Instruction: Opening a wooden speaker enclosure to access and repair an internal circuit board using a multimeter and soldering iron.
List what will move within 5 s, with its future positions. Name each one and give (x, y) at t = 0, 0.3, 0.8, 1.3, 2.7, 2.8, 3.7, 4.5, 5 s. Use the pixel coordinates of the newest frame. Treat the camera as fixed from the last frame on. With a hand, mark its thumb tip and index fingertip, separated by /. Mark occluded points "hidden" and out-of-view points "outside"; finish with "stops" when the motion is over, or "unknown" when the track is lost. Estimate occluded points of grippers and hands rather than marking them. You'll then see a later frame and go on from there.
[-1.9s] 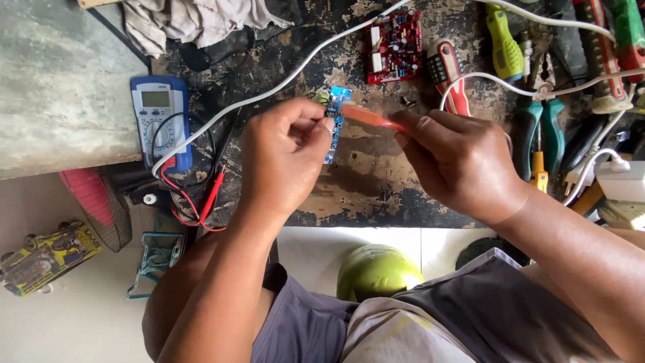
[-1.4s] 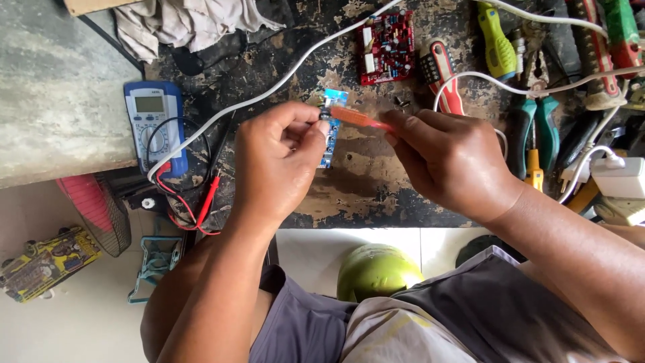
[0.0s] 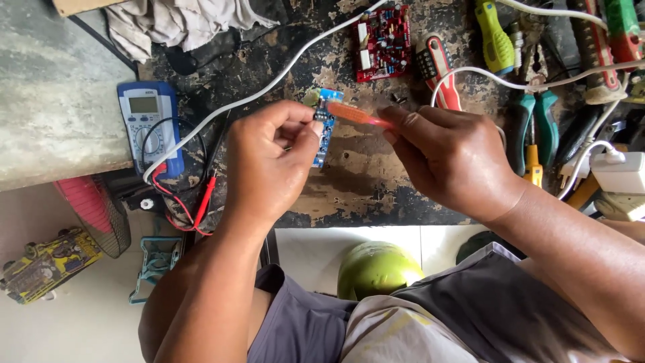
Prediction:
orange toothbrush: (363, 117) (366, 111) (367, 114) (365, 115) (364, 114) (366, 112) (378, 103) (380, 91) (375, 102)
right hand: (392, 133)/(382, 107) (395, 127)/(387, 109) (396, 130)/(387, 110) (394, 134)/(383, 106) (391, 128)/(382, 104) (392, 125)/(383, 110) (403, 116)/(401, 109) (410, 107)/(402, 103) (402, 122)/(400, 99)

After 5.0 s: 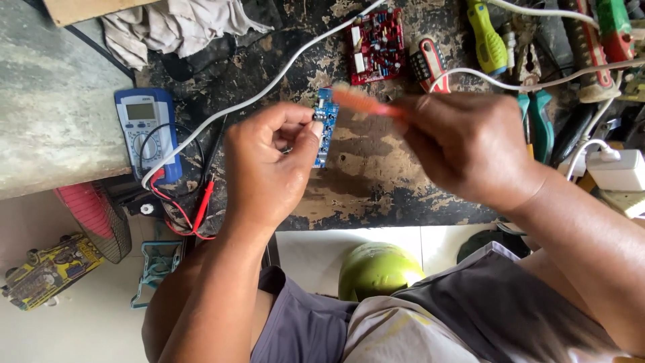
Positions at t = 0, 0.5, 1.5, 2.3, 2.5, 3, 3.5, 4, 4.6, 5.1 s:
blue circuit board with wired green battery: (324, 127) (323, 128) (326, 131) (326, 132) (321, 130) (314, 121) (326, 128) (324, 123) (314, 111) (321, 110)
orange toothbrush: (370, 105) (365, 112) (360, 120) (360, 119) (366, 111) (371, 112) (358, 122) (373, 106) (366, 122) (370, 122)
left hand: (316, 125)/(321, 125) (317, 127)/(322, 124) (317, 128)/(319, 126) (318, 129)/(324, 129) (314, 127)/(318, 126) (307, 119)/(309, 120) (322, 129)/(323, 134) (321, 124)/(322, 123) (306, 112)/(306, 105) (316, 110)/(315, 102)
right hand: (397, 124)/(394, 102) (396, 126)/(393, 115) (390, 130)/(388, 123) (390, 129)/(391, 122) (400, 120)/(403, 128) (403, 123)/(409, 129) (386, 137)/(389, 126) (397, 124)/(405, 119) (394, 136)/(397, 141) (390, 144)/(387, 139)

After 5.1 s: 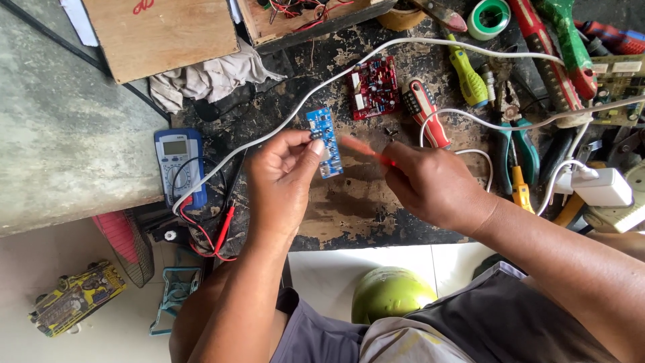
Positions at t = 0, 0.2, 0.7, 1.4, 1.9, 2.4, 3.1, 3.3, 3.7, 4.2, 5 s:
blue circuit board with wired green battery: (324, 143) (342, 144) (361, 142) (373, 156) (370, 151) (371, 151) (368, 153) (366, 151) (349, 126) (351, 121) (350, 117)
orange toothbrush: (369, 151) (381, 137) (404, 121) (417, 102) (415, 100) (417, 99) (413, 102) (413, 101) (397, 106) (376, 136) (378, 136)
left hand: (320, 143)/(320, 137) (337, 151)/(335, 144) (356, 156)/(343, 147) (351, 169)/(353, 163) (352, 177)/(353, 161) (355, 174)/(354, 160) (353, 174)/(353, 161) (350, 171)/(351, 159) (336, 154)/(328, 140) (337, 156)/(328, 146) (337, 154)/(327, 146)
right hand: (387, 170)/(385, 166) (383, 168)/(378, 170) (390, 157)/(386, 167) (400, 136)/(398, 149) (399, 128)/(391, 140) (400, 126)/(389, 130) (397, 131)/(387, 133) (397, 130)/(386, 132) (404, 128)/(389, 140) (389, 153)/(379, 144) (390, 150)/(376, 139)

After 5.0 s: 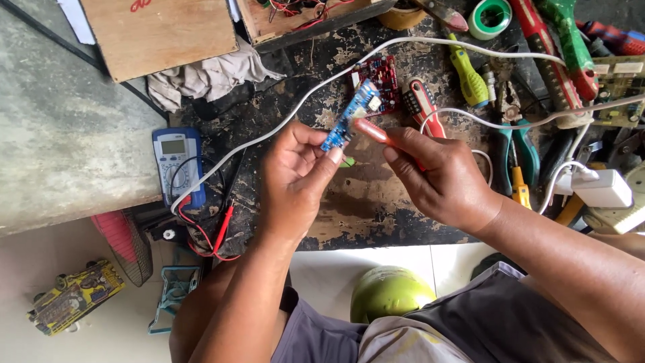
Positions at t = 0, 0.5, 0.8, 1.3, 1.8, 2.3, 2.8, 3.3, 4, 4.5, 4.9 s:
blue circuit board with wired green battery: (351, 116) (341, 110) (344, 114) (339, 111) (341, 115) (340, 116) (340, 113) (349, 130) (351, 141) (359, 223) (354, 265)
orange toothbrush: (379, 135) (378, 135) (372, 139) (364, 154) (362, 160) (360, 161) (363, 156) (378, 208) (405, 273) (389, 249) (372, 265)
left hand: (337, 153)/(327, 145) (330, 147)/(319, 138) (334, 150)/(323, 141) (320, 145)/(311, 133) (324, 144)/(315, 133) (325, 145)/(316, 135) (324, 148)/(311, 131) (330, 152)/(322, 139) (327, 163)/(319, 152) (335, 248)/(328, 227) (332, 290)/(328, 270)
right hand: (391, 150)/(376, 138) (395, 156)/(383, 144) (390, 159)/(381, 147) (385, 173)/(377, 161) (380, 176)/(374, 169) (381, 176)/(373, 170) (383, 179)/(375, 161) (390, 231)/(386, 220) (413, 301)/(407, 280) (397, 271)/(388, 264) (380, 282)/(373, 277)

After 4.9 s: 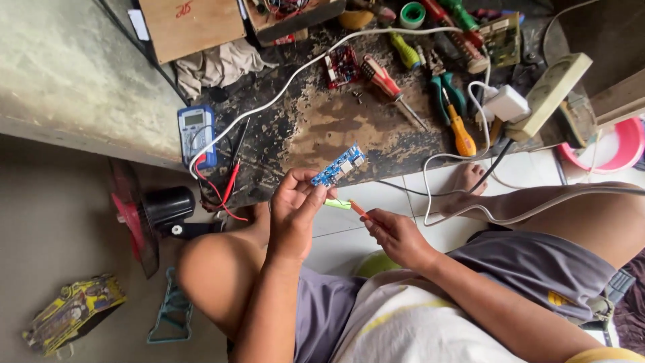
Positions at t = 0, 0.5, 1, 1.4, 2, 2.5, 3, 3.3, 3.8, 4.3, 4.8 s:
orange toothbrush: (360, 211) (366, 208) (363, 208) (365, 205) (364, 186) (360, 192) (362, 195) (360, 201) stops
right hand: (368, 223)/(362, 224) (375, 219)/(369, 221) (374, 219)/(369, 220) (375, 217)/(370, 218) (373, 197)/(366, 202) (371, 205)/(367, 205) (375, 207)/(366, 208) (373, 214)/(365, 215) stops

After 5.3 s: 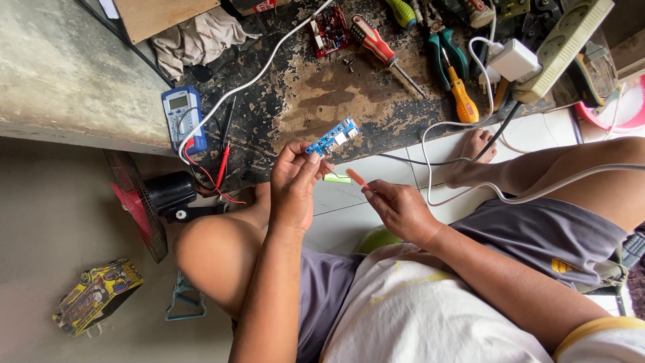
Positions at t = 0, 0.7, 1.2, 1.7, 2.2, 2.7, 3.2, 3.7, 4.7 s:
orange toothbrush: (359, 179) (359, 179) (359, 180) (358, 180) (359, 180) (360, 180) (360, 181) (364, 164) (358, 170)
right hand: (371, 194)/(364, 195) (370, 194)/(365, 195) (370, 194)/(365, 195) (370, 193)/(365, 194) (371, 193)/(364, 194) (371, 194)/(366, 195) (371, 194)/(366, 195) (374, 177)/(367, 179) (369, 182)/(362, 186)

